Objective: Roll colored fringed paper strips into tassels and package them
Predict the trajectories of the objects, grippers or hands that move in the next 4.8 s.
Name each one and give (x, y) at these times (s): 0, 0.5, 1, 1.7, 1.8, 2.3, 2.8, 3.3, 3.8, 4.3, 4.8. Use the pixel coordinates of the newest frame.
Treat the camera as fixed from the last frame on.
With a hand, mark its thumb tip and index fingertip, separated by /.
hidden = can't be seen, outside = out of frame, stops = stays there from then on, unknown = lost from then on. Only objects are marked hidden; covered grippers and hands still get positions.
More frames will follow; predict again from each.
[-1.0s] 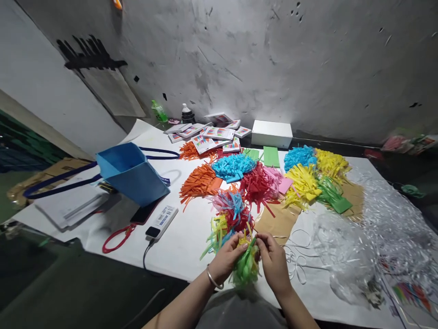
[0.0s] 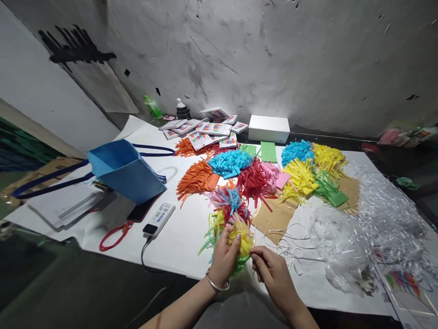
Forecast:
green, yellow and pink tassel bunch: (240, 243) (248, 262) (245, 254) (246, 253) (247, 251) (248, 255) (250, 268) (241, 252) (242, 268) (247, 263) (248, 262)
left hand: (239, 234)/(237, 228) (253, 249)/(255, 258) (251, 248)/(249, 254) (245, 258)/(253, 257) (243, 258)/(252, 258) (246, 261)/(252, 262) (252, 262)/(251, 259) (231, 229)/(236, 237) (255, 255)/(259, 262) (254, 245)/(254, 251) (253, 246)/(253, 251)
right hand: (255, 256)/(250, 255) (259, 246)/(254, 243) (256, 248)/(254, 257) (260, 249)/(255, 242) (262, 250)/(257, 243) (257, 252)/(254, 259) (310, 234)/(308, 236) (273, 246)/(268, 249) (259, 250)/(254, 255) (258, 253)/(250, 260) (258, 256)/(257, 274)

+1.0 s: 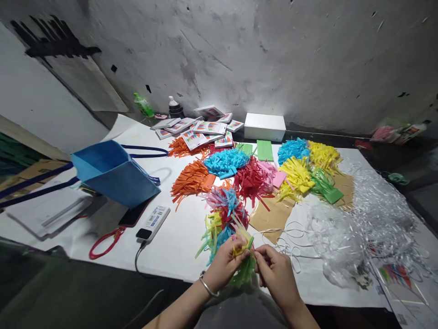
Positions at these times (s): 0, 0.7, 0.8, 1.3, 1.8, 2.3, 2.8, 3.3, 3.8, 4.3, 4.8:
green, yellow and pink tassel bunch: (243, 258) (245, 255) (245, 254) (247, 257) (249, 270) (240, 256) (241, 272) (246, 266) (247, 265) (248, 266) (236, 248)
left hand: (250, 251)/(248, 257) (243, 261)/(252, 260) (242, 261)/(251, 261) (245, 263)/(251, 264) (250, 264)/(250, 261) (229, 232)/(234, 239) (254, 259)/(258, 265) (252, 248)/(252, 253) (251, 249)/(252, 254) (253, 255)/(256, 254) (254, 260)/(256, 263)
right hand: (255, 251)/(252, 260) (259, 252)/(253, 244) (260, 253)/(255, 245) (256, 255)/(253, 262) (308, 234)/(306, 236) (271, 248)/(267, 251) (258, 253)/(252, 258) (257, 256)/(249, 263) (257, 259)/(256, 278) (258, 260)/(255, 273) (265, 243)/(262, 253)

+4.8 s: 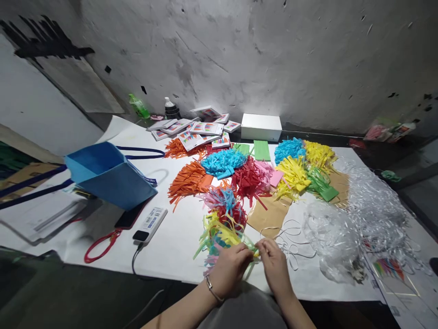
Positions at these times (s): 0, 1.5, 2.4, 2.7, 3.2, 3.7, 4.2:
white ribbon string: (290, 241) (290, 242) (291, 243) (292, 244) (291, 243) (239, 232) (257, 244)
green, yellow and pink tassel bunch: (234, 247) (241, 262) (240, 263) (236, 253) (236, 255) (308, 244) (307, 238)
left hand: (252, 258)/(254, 260) (248, 248)/(251, 250) (249, 250)/(251, 254) (255, 260)/(259, 265) (253, 252)/(251, 261) (194, 213)/(196, 217) (226, 215)/(235, 212)
right hand: (262, 241)/(259, 251) (252, 256)/(254, 269) (255, 260)/(259, 272) (255, 261)/(260, 273) (249, 258)/(250, 267) (336, 240)/(330, 237) (250, 245)/(248, 253)

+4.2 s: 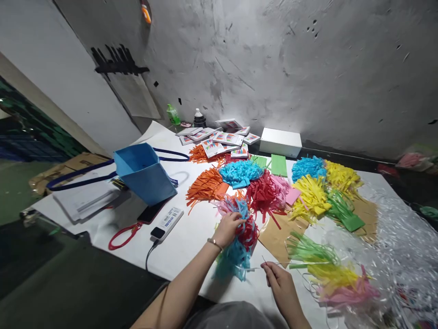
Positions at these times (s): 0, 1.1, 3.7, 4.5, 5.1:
white ribbon string: (270, 265) (264, 268) hidden (298, 259) (309, 282)
red paper tassel: (248, 233) (241, 216) (209, 167) (258, 249) (267, 286)
orange and blue tassel bunch: (238, 208) (231, 211) (218, 172) (265, 260) (255, 262)
left hand: (240, 227)/(249, 225) (230, 229)/(233, 230) (213, 179)/(221, 175) (261, 269)/(264, 247) (271, 275)/(271, 261)

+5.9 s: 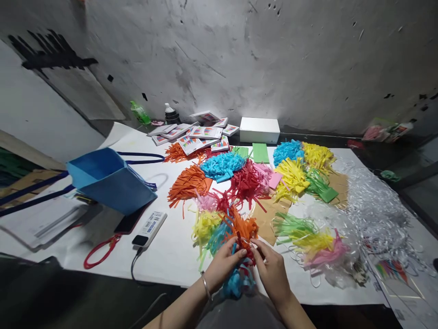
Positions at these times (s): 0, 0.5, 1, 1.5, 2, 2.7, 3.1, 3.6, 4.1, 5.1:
white ribbon string: (284, 251) (284, 253) (286, 256) (286, 256) (256, 244) (257, 249) (260, 244) (251, 252) (255, 262) (257, 250)
red paper tassel: (246, 251) (249, 258) (252, 269) (250, 272) (257, 259) (252, 262) (290, 243) (283, 248) stops
orange and blue tassel bunch: (240, 244) (239, 244) (239, 246) (239, 247) (231, 249) (240, 241) (237, 238) (238, 237) (237, 244) (242, 238)
left hand: (249, 250)/(249, 241) (248, 256)/(249, 252) (250, 265)/(249, 262) (249, 268)/(250, 265) (225, 237)/(225, 243) (247, 246)/(250, 250) (244, 238)/(243, 246) (246, 258)/(253, 243) (237, 233)/(242, 239) (247, 245)/(244, 248)
right hand: (255, 248)/(249, 243) (256, 257)/(249, 256) (252, 258)/(249, 260) (249, 258)/(245, 258) (277, 242)/(274, 241) (259, 251)/(256, 255) (275, 246)/(271, 236) (246, 253)/(239, 243) (255, 250)/(249, 250) (257, 249)/(250, 247)

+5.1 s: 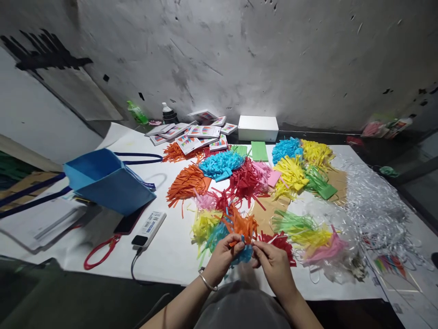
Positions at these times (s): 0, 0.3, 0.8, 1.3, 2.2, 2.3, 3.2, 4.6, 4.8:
orange and blue tassel bunch: (240, 237) (240, 238) (240, 238) (241, 237) (242, 240) (243, 241) (243, 244) (243, 248) (243, 248)
left hand: (245, 243)/(242, 247) (246, 245)/(243, 250) (246, 247)/(244, 253) (249, 248)/(245, 255) (253, 263)/(253, 267) (251, 263)/(252, 262) (245, 241)/(246, 249) (247, 244)/(248, 252) (247, 245)/(249, 252)
right hand: (255, 247)/(248, 246) (254, 252)/(247, 253) (256, 254)/(248, 255) (254, 254)/(250, 260) (257, 242)/(257, 248) unknown

